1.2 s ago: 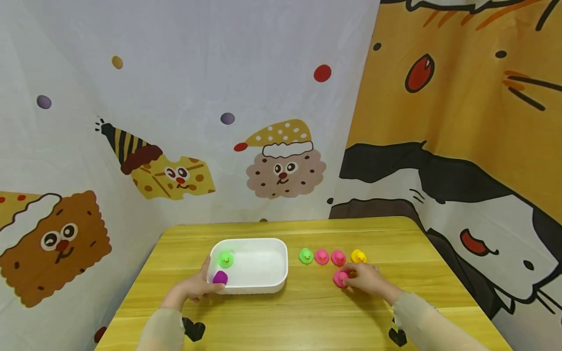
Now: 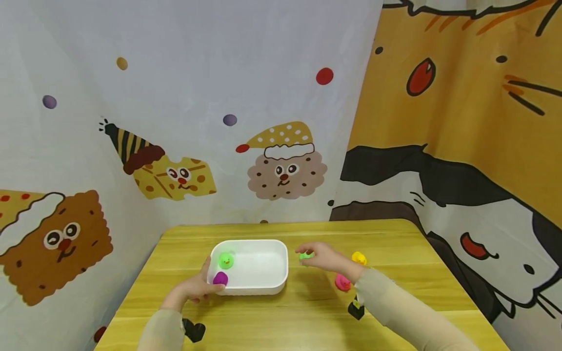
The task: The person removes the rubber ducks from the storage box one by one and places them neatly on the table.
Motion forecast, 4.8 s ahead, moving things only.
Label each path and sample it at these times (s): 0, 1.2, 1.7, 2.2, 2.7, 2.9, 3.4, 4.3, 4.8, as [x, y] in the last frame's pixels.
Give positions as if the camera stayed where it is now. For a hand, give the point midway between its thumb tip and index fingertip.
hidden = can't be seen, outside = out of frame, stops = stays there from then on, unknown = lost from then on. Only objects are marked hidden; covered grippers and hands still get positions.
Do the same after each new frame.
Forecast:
purple rubber duck: [220, 279] [220, 279] [220, 279] [220, 279] [219, 279] [219, 279] [219, 278] [233, 266] [241, 264]
right hand: [298, 259] [240, 263] [225, 268] [219, 274] [217, 279] [216, 280] [216, 282] [231, 265] [239, 264]

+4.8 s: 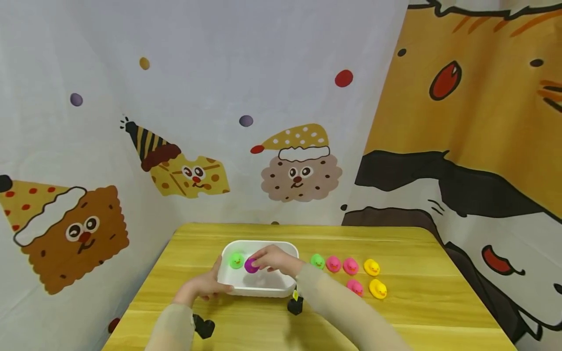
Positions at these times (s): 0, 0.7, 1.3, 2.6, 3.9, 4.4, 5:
purple rubber duck: [252, 265] [272, 260] [298, 259] [333, 281] [336, 287] stops
right hand: [250, 265] [273, 258] [300, 259] [334, 281] [337, 286] [339, 285] [338, 278]

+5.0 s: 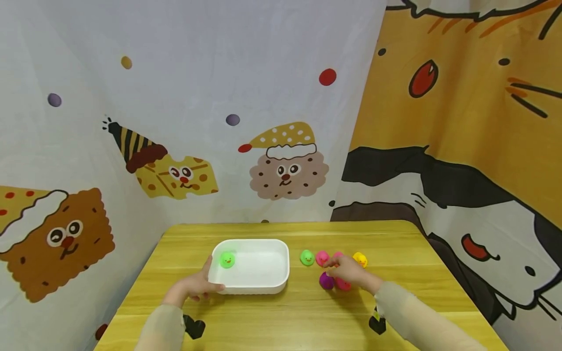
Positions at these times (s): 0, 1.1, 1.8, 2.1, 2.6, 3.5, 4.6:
right hand: [327, 272] [264, 248] [240, 249] [234, 252] [232, 255] [227, 260] [233, 257]

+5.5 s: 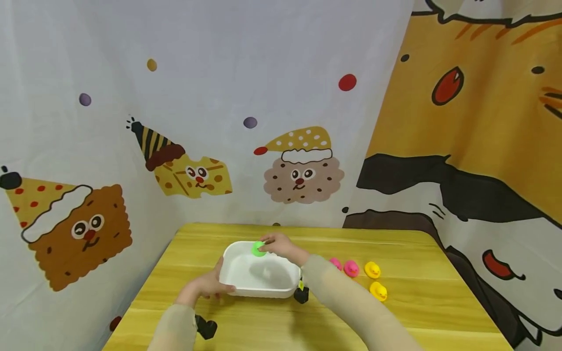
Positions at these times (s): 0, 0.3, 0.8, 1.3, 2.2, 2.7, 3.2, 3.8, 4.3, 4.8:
green rubber duck: [259, 249] [266, 245] [283, 243] [300, 246] [315, 255] [318, 261] [321, 269] [321, 276] [321, 282] [321, 285]
right hand: [259, 247] [266, 244] [285, 241] [301, 245] [318, 254] [321, 261] [323, 269] [323, 276] [323, 282] [322, 285]

